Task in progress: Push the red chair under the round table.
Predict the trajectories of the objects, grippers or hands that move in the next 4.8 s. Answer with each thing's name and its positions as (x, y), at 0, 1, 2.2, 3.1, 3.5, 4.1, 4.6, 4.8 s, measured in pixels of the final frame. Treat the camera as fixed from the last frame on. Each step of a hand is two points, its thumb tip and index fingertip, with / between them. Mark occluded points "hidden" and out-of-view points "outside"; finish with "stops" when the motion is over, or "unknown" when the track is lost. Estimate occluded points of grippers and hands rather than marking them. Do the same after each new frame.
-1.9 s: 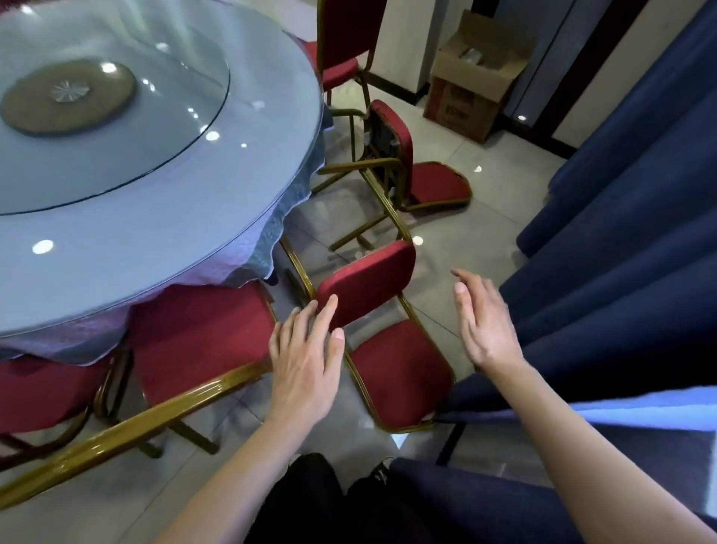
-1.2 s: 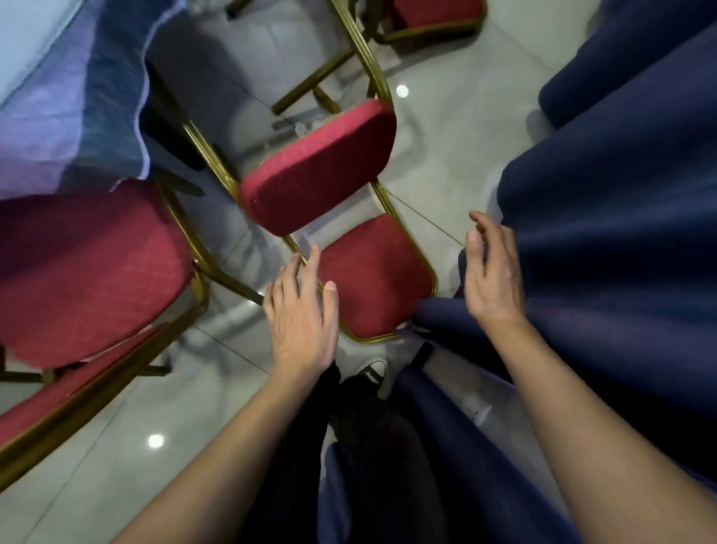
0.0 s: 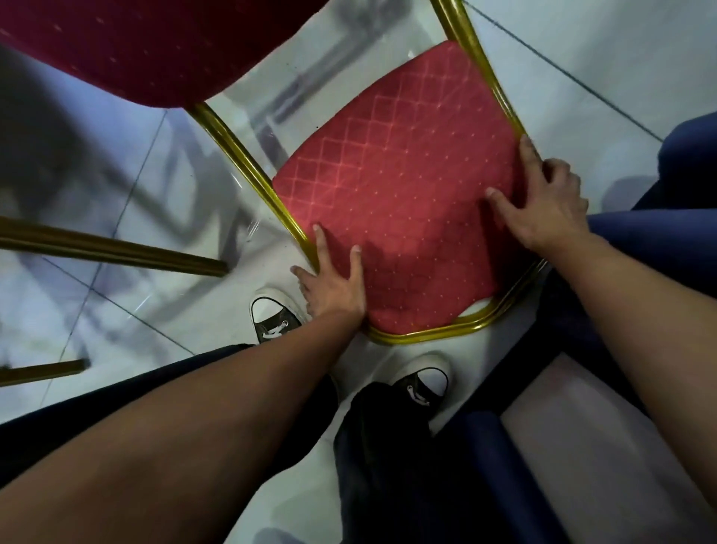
red chair with gold frame: (381, 168) (391, 142) hidden hidden hidden hidden hidden hidden
left hand: (358, 245)/(317, 225) (361, 332)/(257, 295) unknown
right hand: (487, 188)/(526, 137) (628, 219)/outside unknown

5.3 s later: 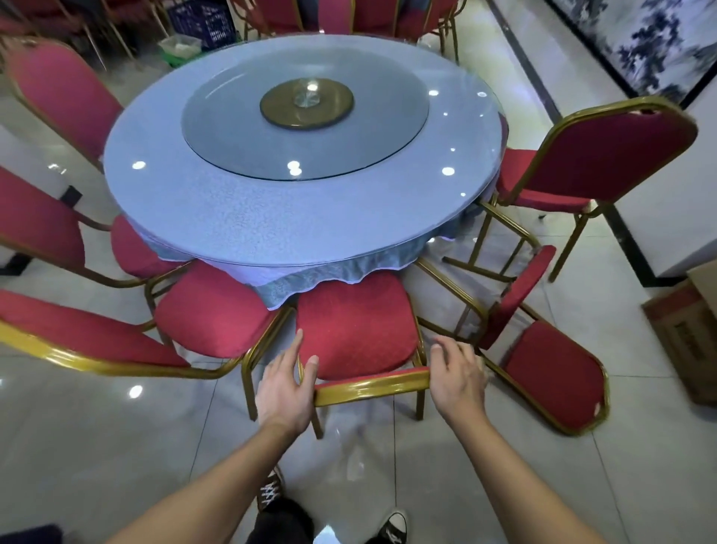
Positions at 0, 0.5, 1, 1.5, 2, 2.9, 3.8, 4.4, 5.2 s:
red chair with gold frame: (358, 339) (358, 337) (358, 333) (365, 322) stops
left hand: (313, 357)/(302, 330) (312, 352)/(301, 326) (310, 346)/(300, 322) (336, 342)/(327, 318) (378, 285)/(377, 262) (658, 274)/(647, 254) outside outside outside
right hand: (440, 347)/(435, 339) (439, 341)/(434, 332) (438, 336)/(433, 326) (440, 333)/(438, 317) (474, 301)/(471, 283) outside outside outside outside

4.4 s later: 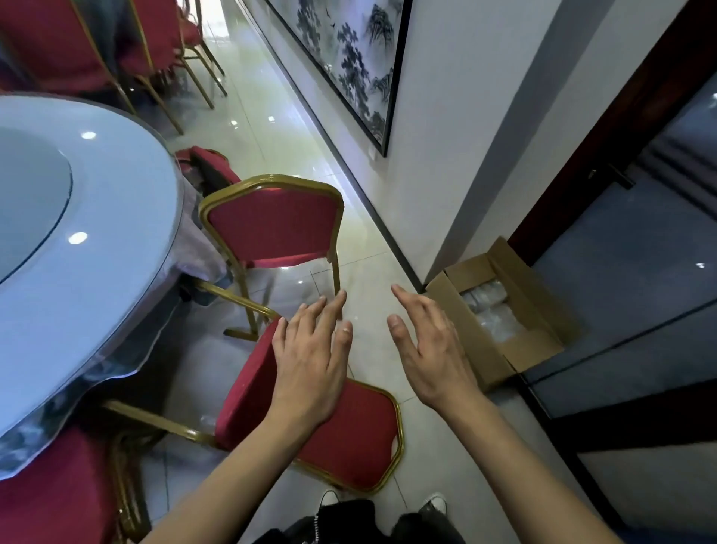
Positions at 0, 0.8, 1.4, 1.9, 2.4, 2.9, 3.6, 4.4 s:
red chair with gold frame: (263, 398) (263, 398) (263, 398) (263, 398) (263, 398) (341, 427) (353, 430) (328, 402)
left hand: (339, 322)/(341, 289) (352, 280)/(320, 269) (396, 346)/(356, 343) (388, 406)/(365, 406) (368, 440)/(353, 441) (359, 465)/(343, 468) (370, 471)/(349, 477) (371, 465)/(347, 482)
right hand: (395, 314)/(396, 283) (374, 249)/(349, 238) (392, 289)/(367, 282) (386, 362)/(372, 355) (377, 400)/(365, 389) (378, 413)/(365, 391) (384, 411)/(373, 388) (388, 378)/(377, 354)

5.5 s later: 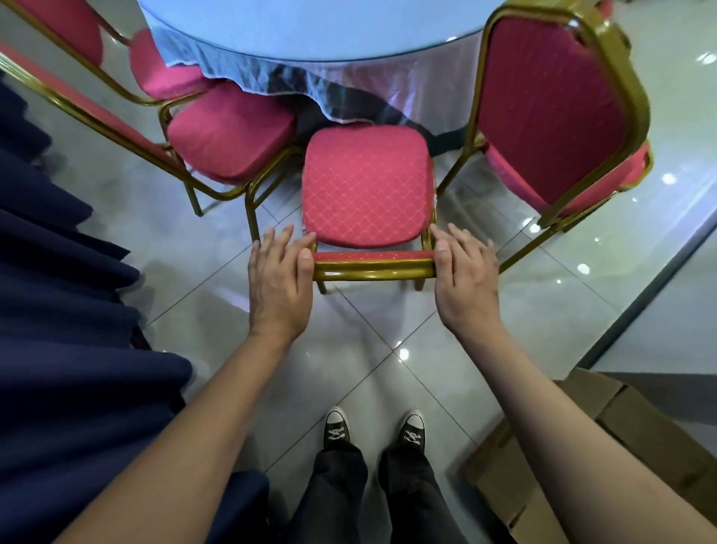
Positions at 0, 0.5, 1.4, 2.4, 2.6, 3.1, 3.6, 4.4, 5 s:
red chair with gold frame: (369, 202) (372, 159) (344, 139) (352, 117) (348, 115) (346, 126) (345, 132) (361, 145) (361, 145)
left hand: (301, 247)/(306, 227) (307, 171)/(297, 147) (310, 150)/(309, 143) (287, 76)/(284, 72) (275, 57)/(273, 53) (262, 57)/(266, 61) (265, 56)/(270, 55) outside outside
right hand: (448, 240)/(438, 223) (429, 180)/(430, 155) (425, 147)/(428, 140) (389, 67)/(401, 71) (376, 52)/(390, 56) (362, 54)/(378, 58) (368, 48)/(383, 49) outside outside

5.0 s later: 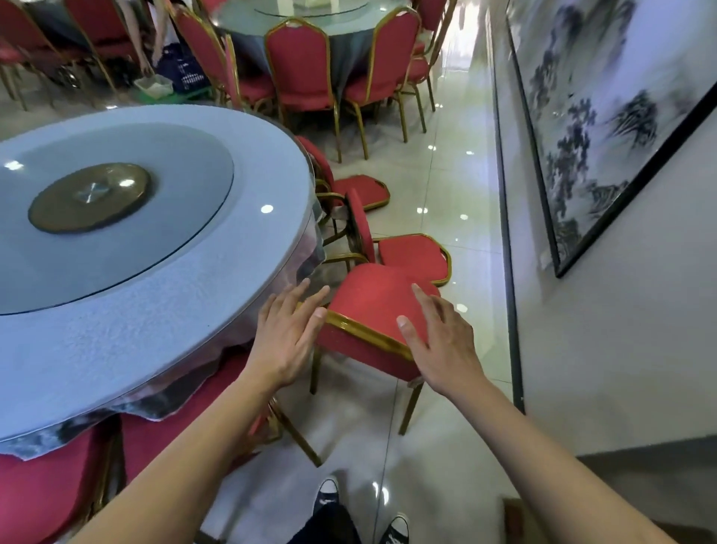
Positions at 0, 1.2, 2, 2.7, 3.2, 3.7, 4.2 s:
red chair with gold frame: (379, 316) (375, 317) (381, 339) (359, 372) (360, 357) (352, 341) (335, 334)
left hand: (319, 308)/(327, 285) (303, 286)/(309, 284) (350, 355)/(336, 341) (353, 439)/(339, 418) (384, 393)/(369, 378) (413, 341)/(389, 342) (384, 312)/(355, 312)
right hand: (402, 316)/(416, 284) (383, 333)/(394, 314) (457, 366)/(447, 339) (462, 382)/(452, 370) (467, 330)/(454, 316) (460, 274)/(440, 271) (426, 250)/(410, 249)

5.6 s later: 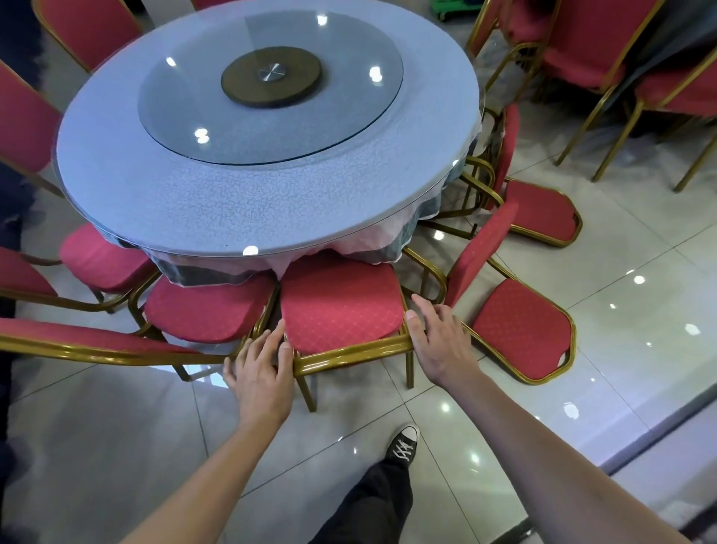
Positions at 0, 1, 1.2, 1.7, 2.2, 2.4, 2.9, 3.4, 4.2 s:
red chair with gold frame: (342, 314) (325, 323) stops
left hand: (282, 341)/(280, 319) (500, 243)/(496, 219) (572, 232)/(561, 210) (666, 192)/(640, 172) (657, 136)/(629, 123) (649, 116)/(622, 104) (660, 105)/(624, 100) outside/(675, 116) outside/(687, 225)
right hand: (411, 313)/(414, 297) (598, 237)/(590, 223) (665, 228)/(653, 215) (716, 183)/(700, 170) (692, 122)/(674, 114) (689, 101)/(670, 96) (688, 85)/(664, 84) (716, 82)/(681, 82) (708, 161)/(677, 155)

